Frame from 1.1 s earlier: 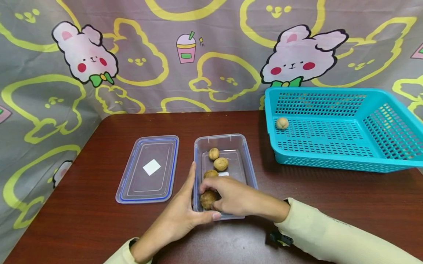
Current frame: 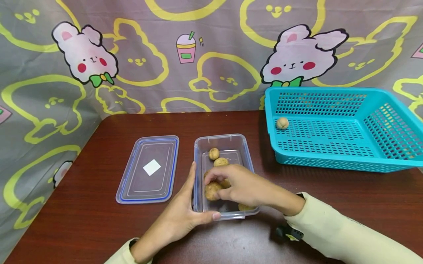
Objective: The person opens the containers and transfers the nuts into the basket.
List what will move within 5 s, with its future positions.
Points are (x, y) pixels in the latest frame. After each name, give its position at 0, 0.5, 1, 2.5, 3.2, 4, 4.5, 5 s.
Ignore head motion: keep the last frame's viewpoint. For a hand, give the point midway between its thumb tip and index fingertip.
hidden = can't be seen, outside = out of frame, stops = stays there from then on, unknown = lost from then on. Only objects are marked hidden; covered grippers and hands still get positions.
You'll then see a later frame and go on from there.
large brown walnut: (213, 191) (231, 163) (270, 125) (298, 122) stops
right hand: (210, 192) (228, 163) (267, 121) (298, 118) (297, 121) (304, 109) (296, 102) (276, 121)

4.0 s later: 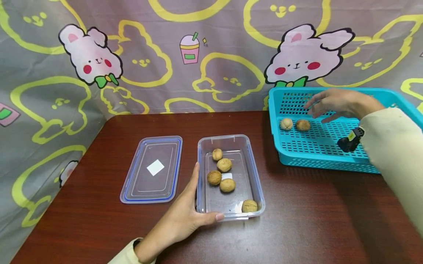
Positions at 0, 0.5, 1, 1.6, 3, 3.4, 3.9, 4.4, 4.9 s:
right hand: (308, 109) (301, 103) (280, 121) (253, 148) (216, 173) (212, 176) (208, 178) (208, 184) (207, 186)

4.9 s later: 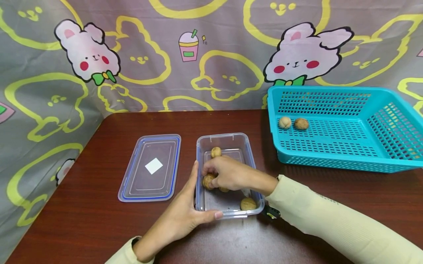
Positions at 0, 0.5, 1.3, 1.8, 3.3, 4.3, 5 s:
dark brown walnut: (209, 182) (210, 175) (237, 141) (278, 119) (287, 138) (289, 140) (290, 142)
right hand: (206, 184) (206, 177) (235, 140) (275, 116) (287, 135) (293, 132) (299, 124)

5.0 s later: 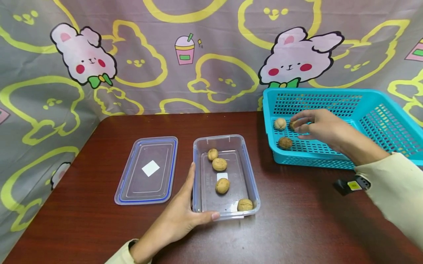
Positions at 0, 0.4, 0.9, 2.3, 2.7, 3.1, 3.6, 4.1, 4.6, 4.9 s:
tan walnut: (223, 186) (223, 186) (223, 186) (221, 185) (216, 186) (210, 187) (207, 186) stops
right hand: (294, 125) (284, 123) (254, 146) (213, 181) (212, 181) (209, 183) (207, 185) stops

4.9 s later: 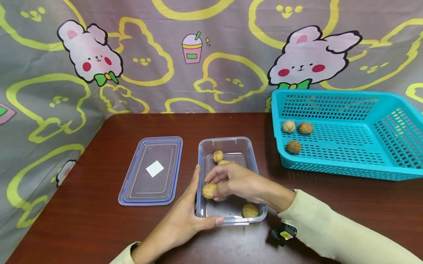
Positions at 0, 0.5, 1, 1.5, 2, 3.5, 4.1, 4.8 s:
tan walnut: (210, 191) (210, 185) (222, 173) (247, 150) (294, 110) (313, 136) (308, 140) (310, 139)
right hand: (210, 190) (208, 187) (219, 173) (243, 149) (296, 105) (310, 134) (305, 139) (312, 135)

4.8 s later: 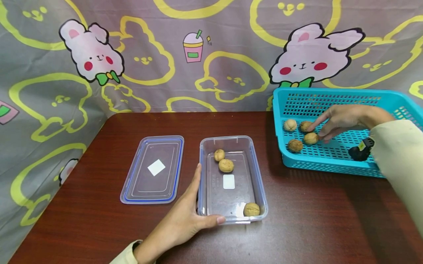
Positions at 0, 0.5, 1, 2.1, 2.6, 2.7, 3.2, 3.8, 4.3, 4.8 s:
light golden walnut: (226, 166) (226, 166) (226, 166) (226, 166) (226, 166) (225, 166) (223, 168) (215, 174) (212, 174) (211, 171)
right hand: (314, 133) (314, 121) (296, 119) (239, 148) (224, 160) (222, 161) (218, 165) (213, 174) (211, 175) (208, 174)

